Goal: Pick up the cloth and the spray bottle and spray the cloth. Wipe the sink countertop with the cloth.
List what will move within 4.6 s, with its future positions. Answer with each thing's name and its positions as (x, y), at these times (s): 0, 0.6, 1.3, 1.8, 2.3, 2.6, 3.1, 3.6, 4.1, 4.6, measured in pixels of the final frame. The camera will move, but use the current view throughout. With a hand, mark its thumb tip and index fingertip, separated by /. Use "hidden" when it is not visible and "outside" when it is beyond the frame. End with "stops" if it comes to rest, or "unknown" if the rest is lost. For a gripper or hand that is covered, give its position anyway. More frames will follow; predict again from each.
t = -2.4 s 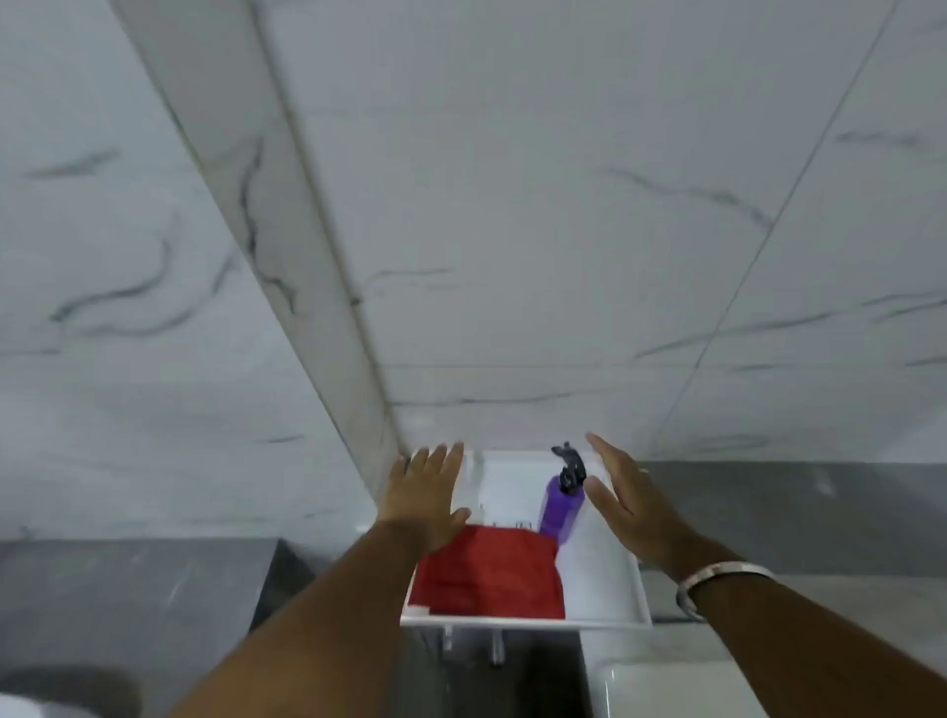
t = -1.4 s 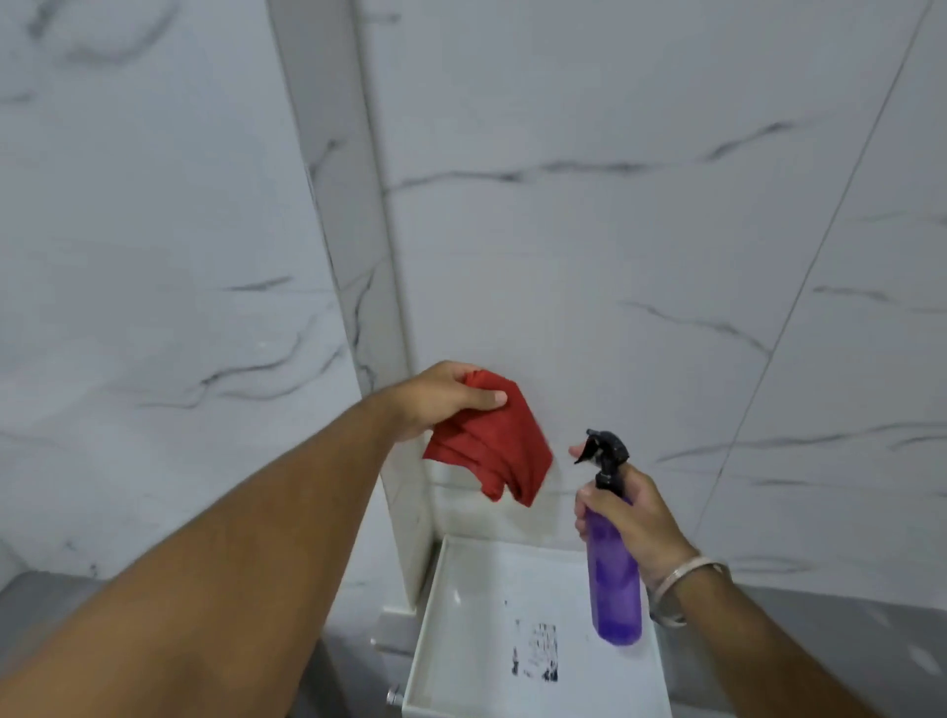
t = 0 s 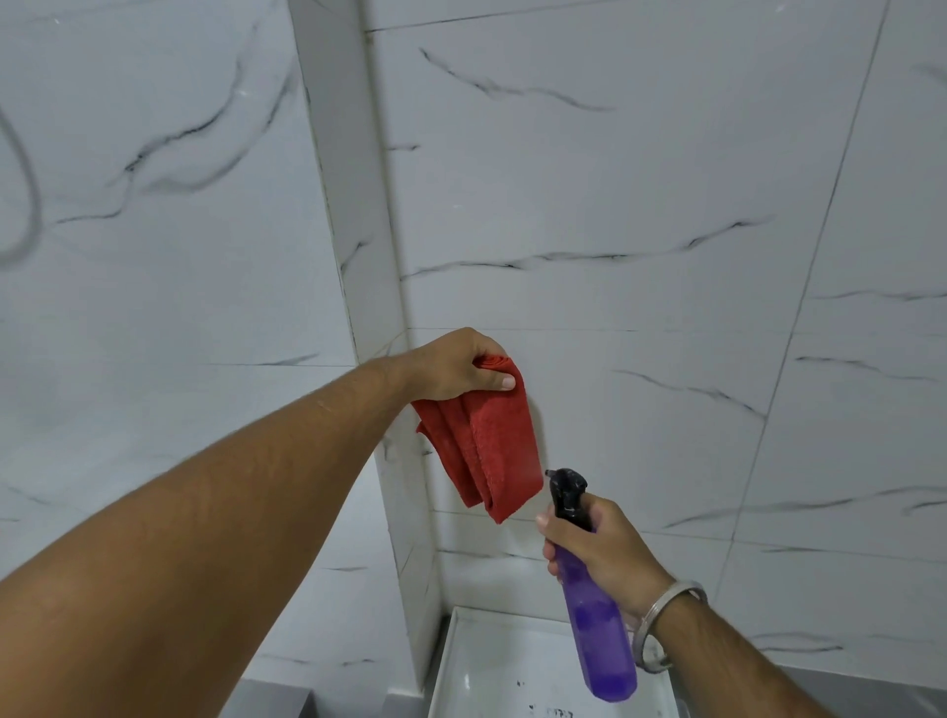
red cloth: (485, 440) (476, 445) (482, 532) (376, 626) (117, 646) outside outside (57, 677) outside (157, 712)
purple spray bottle: (590, 595) (568, 561) (618, 680) (604, 658) hidden hidden hidden hidden hidden hidden
left hand: (513, 377)/(512, 381) (504, 385)/(503, 387) (506, 482)/(502, 484) (394, 567)/(394, 565) (55, 653)/(79, 633) outside outside outside outside outside
right hand: (536, 520)/(541, 523) (518, 485)/(522, 488) (593, 663)/(642, 675) (395, 668)/(408, 590) (160, 675)/(149, 643) outside/(123, 705) outside (37, 715)/(39, 673) outside/(224, 711) outside/(141, 704)

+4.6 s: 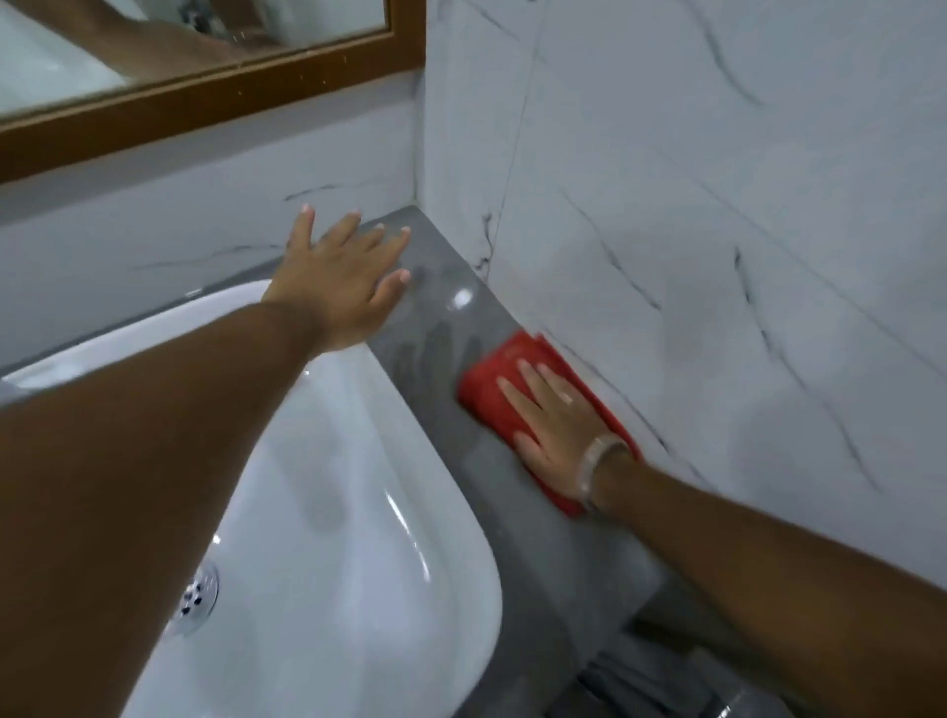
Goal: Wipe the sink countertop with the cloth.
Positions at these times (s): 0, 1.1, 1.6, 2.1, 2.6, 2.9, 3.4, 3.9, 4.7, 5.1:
red cloth: (536, 415) (564, 589) outside outside outside (547, 611) outside outside outside outside
left hand: (398, 269)/(397, 223) outside outside outside outside outside unknown
right hand: (523, 437)/(512, 380) (557, 626)/(543, 548) outside outside outside (537, 614)/(542, 542) outside outside outside outside

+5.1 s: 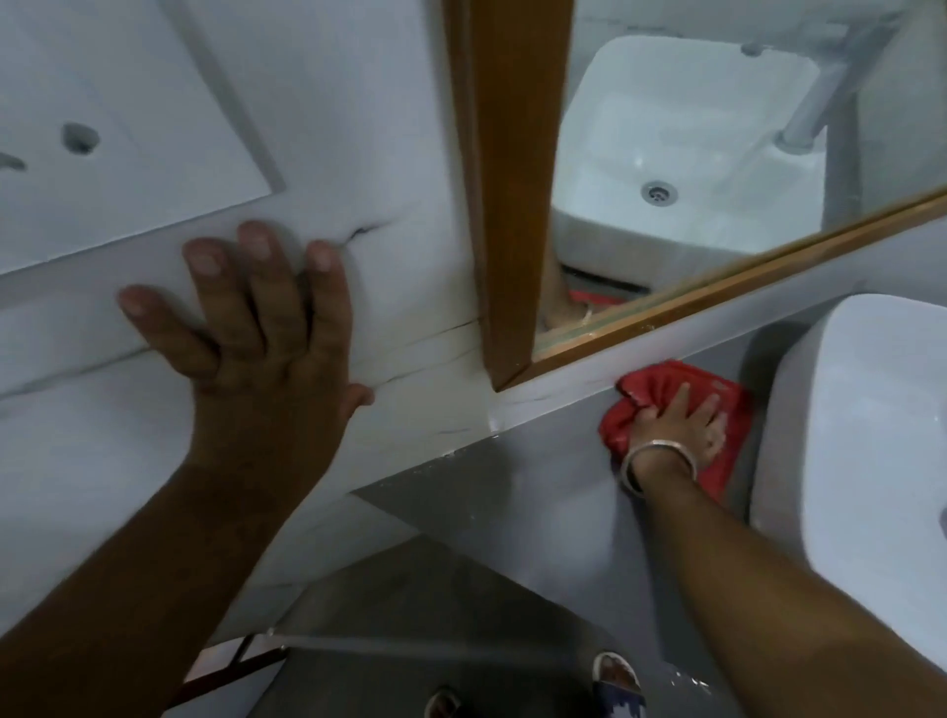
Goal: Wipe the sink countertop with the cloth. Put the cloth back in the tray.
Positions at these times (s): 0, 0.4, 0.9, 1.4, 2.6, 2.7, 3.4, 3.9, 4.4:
red cloth: (678, 422) (565, 457) (418, 503) (571, 507) (647, 466) (647, 440) (622, 559) (723, 578) outside
left hand: (374, 367)/(284, 226) (355, 353)/(309, 236) (353, 353)/(320, 232) (371, 377)/(317, 228) (367, 383)/(320, 237) (353, 375)/(320, 240) (579, 569)/(587, 539) (699, 507)/(665, 490) outside

